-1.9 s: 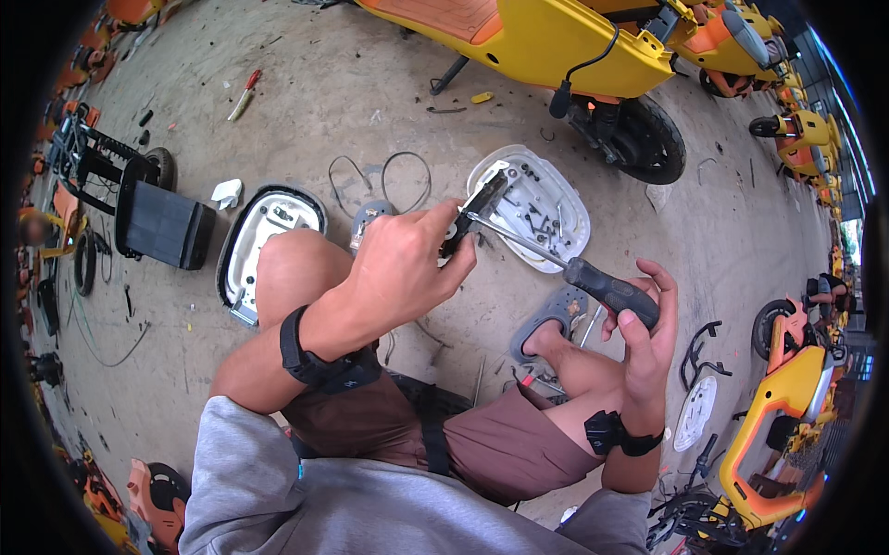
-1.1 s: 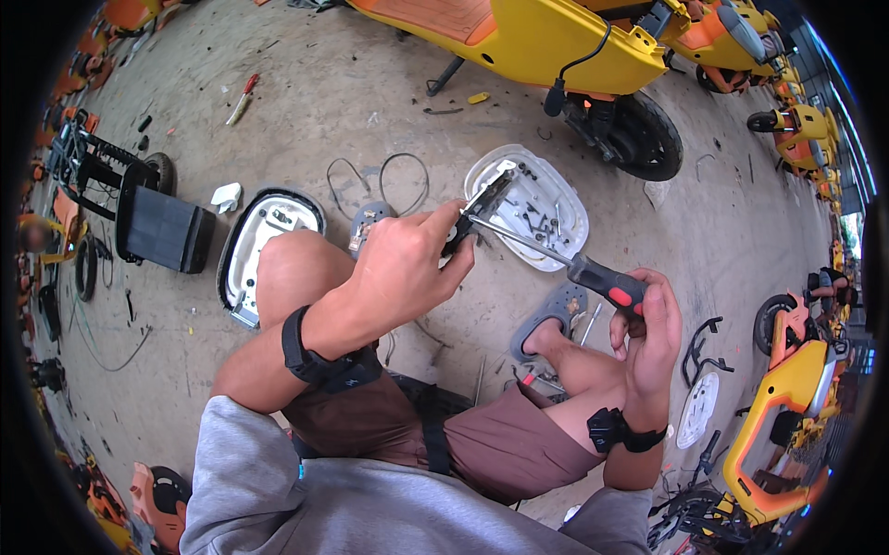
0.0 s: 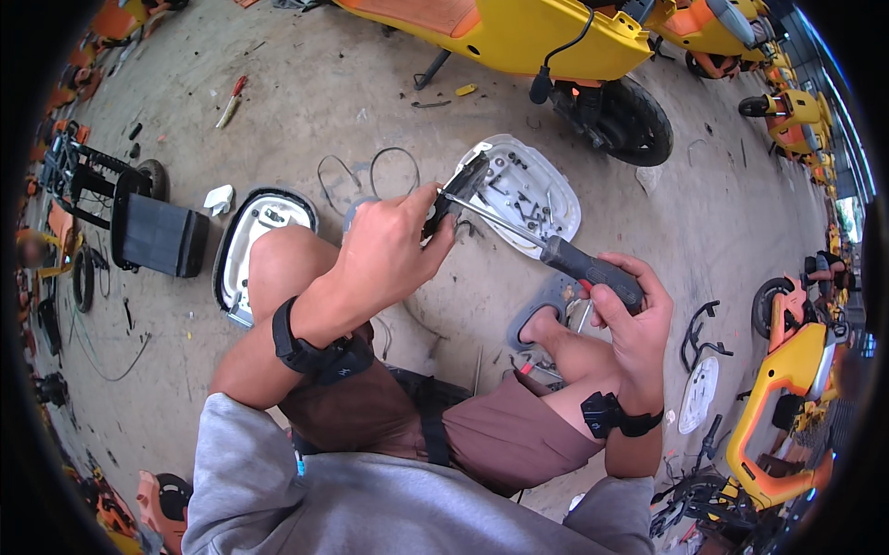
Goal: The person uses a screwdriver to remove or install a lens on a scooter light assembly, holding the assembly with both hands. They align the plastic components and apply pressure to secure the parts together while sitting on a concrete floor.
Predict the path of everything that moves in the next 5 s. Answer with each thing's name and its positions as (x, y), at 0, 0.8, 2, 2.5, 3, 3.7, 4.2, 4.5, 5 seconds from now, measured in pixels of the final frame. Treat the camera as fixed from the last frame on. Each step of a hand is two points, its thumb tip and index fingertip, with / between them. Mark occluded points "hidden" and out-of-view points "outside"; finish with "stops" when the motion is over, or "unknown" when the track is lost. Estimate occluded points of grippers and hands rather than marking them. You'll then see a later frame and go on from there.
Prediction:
black and red screwdriver: (558, 253) (619, 205) (515, 271) (517, 262) (544, 229) (588, 250) (578, 271) (570, 280) (574, 280)
black oval scooter light assembly: (457, 189) (449, 156) (441, 143) (439, 142) (420, 134) (469, 135) (473, 147) (462, 142) (461, 144)
left hand: (444, 222)/(437, 193) (421, 165)/(415, 160) (420, 162)/(423, 165) (420, 164)/(424, 162) (408, 161)/(411, 155) (440, 179)/(439, 154) (436, 179)/(446, 161) (424, 167)/(440, 158) (424, 163)/(434, 158)
right hand: (605, 280)/(602, 258) (649, 220)/(632, 232) (518, 274)/(526, 278) (530, 262)/(528, 272) (586, 244)/(580, 241) (634, 315)/(638, 267) (623, 337)/(634, 281) (613, 346)/(631, 286) (610, 349)/(639, 298)

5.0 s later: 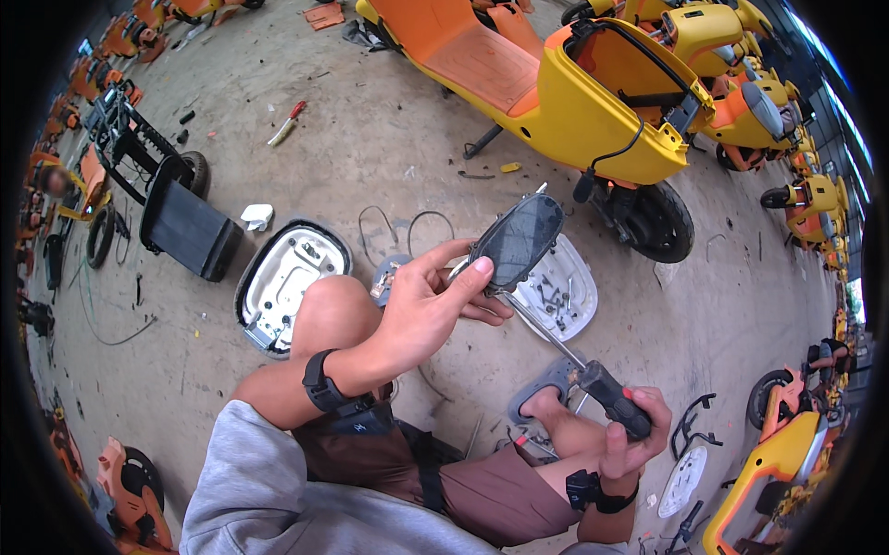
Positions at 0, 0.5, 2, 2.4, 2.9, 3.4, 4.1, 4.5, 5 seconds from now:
black and red screwdriver: (588, 372) (585, 372) (568, 365) (572, 366) (573, 366) (573, 365) (587, 369) (588, 362) (588, 359)
black oval scooter light assembly: (517, 243) (517, 245) (512, 243) (510, 240) (510, 239) (510, 236) (527, 254) stops
left hand: (485, 258)/(488, 248) (489, 259)/(492, 251) (474, 246)/(493, 257) (475, 247)/(489, 253) (480, 253)/(473, 245) (485, 256)/(479, 247) (508, 288)/(504, 261) (509, 287)/(500, 263) (513, 290)/(498, 265)
right hand: (608, 432)/(640, 392) (598, 426)/(634, 393) (589, 422)/(616, 378) (588, 420)/(618, 382) (590, 422)/(618, 382) (591, 421)/(620, 380) (632, 411)/(650, 372) (640, 404)/(673, 351) (645, 393)/(661, 357)

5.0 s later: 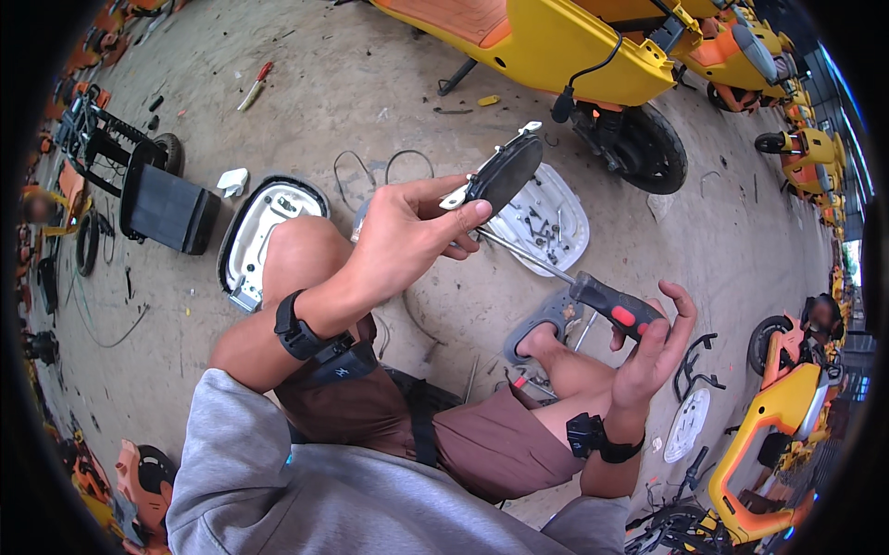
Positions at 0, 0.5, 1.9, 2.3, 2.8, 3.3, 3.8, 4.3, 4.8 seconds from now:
black and red screwdriver: (579, 286) (581, 279) (587, 280) (586, 265) (581, 268) stops
black oval scooter light assembly: (503, 173) (501, 173) (501, 191) (497, 189) stops
right hand: (646, 324)/(661, 283) (652, 321)/(664, 277) (697, 332)/(718, 270) (690, 332)/(709, 273) (684, 355)/(707, 286) (675, 356)/(700, 284) (678, 375)/(712, 284) (682, 355)/(703, 268) (688, 343)/(704, 269)

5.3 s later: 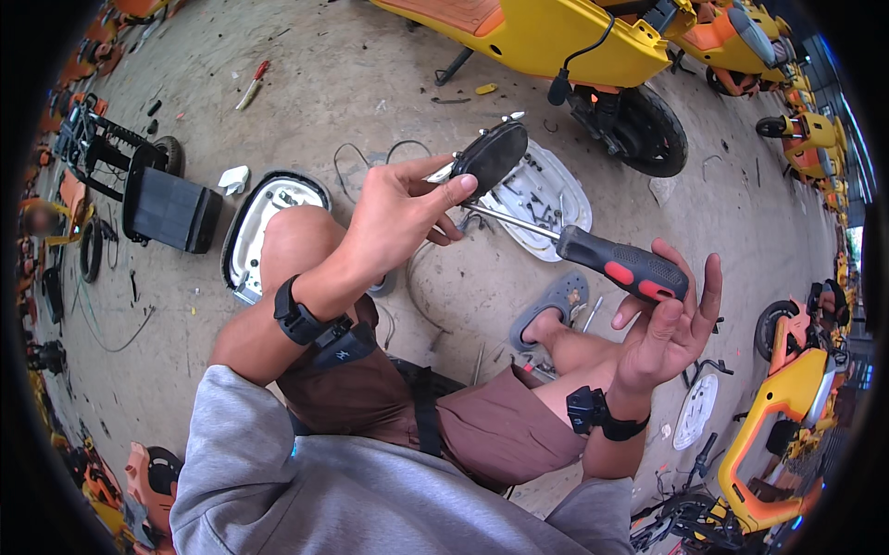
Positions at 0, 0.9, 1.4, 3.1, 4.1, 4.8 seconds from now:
black and red screwdriver: (574, 244) (583, 242) (592, 250) (534, 271) (525, 265) (594, 204)
black oval scooter light assembly: (488, 160) (493, 166) (498, 168) (470, 135) (468, 131) (432, 112)
left hand: (472, 180)/(452, 169) (486, 188)/(476, 172) (484, 191)/(473, 173) (444, 145)/(444, 142) (445, 142)/(443, 140) (385, 129)/(393, 127)
right hand: (677, 312)/(696, 247) (688, 311)/(715, 248) (688, 312)/(713, 266) (542, 268)/(555, 274) (544, 266)/(551, 271) (664, 225)/(655, 210)

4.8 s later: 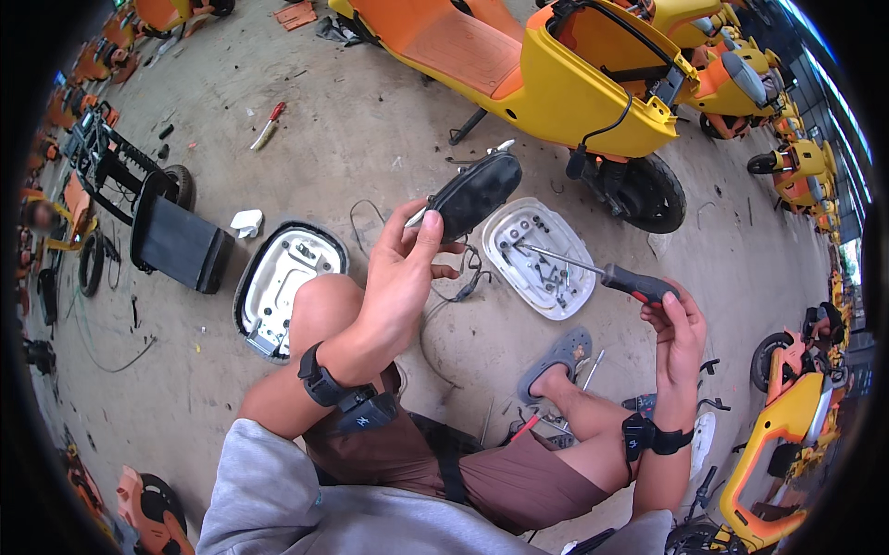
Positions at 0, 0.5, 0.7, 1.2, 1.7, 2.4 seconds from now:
black and red screwdriver: (607, 275) (654, 275) (660, 287) (642, 294) (636, 289) (638, 298)
black oval scooter light assembly: (472, 194) (507, 226) (516, 234) stops
left hand: (431, 211)/(432, 204) (448, 242)/(456, 229) (458, 251)/(466, 236) (461, 266)/(470, 236) (463, 268)/(470, 234) (466, 272)/(471, 237)
right hand: (668, 292)/(660, 277) (709, 328)/(709, 300) (710, 348)/(719, 314) (693, 361)/(710, 325) (680, 362)/(702, 325) (688, 363)/(704, 325)

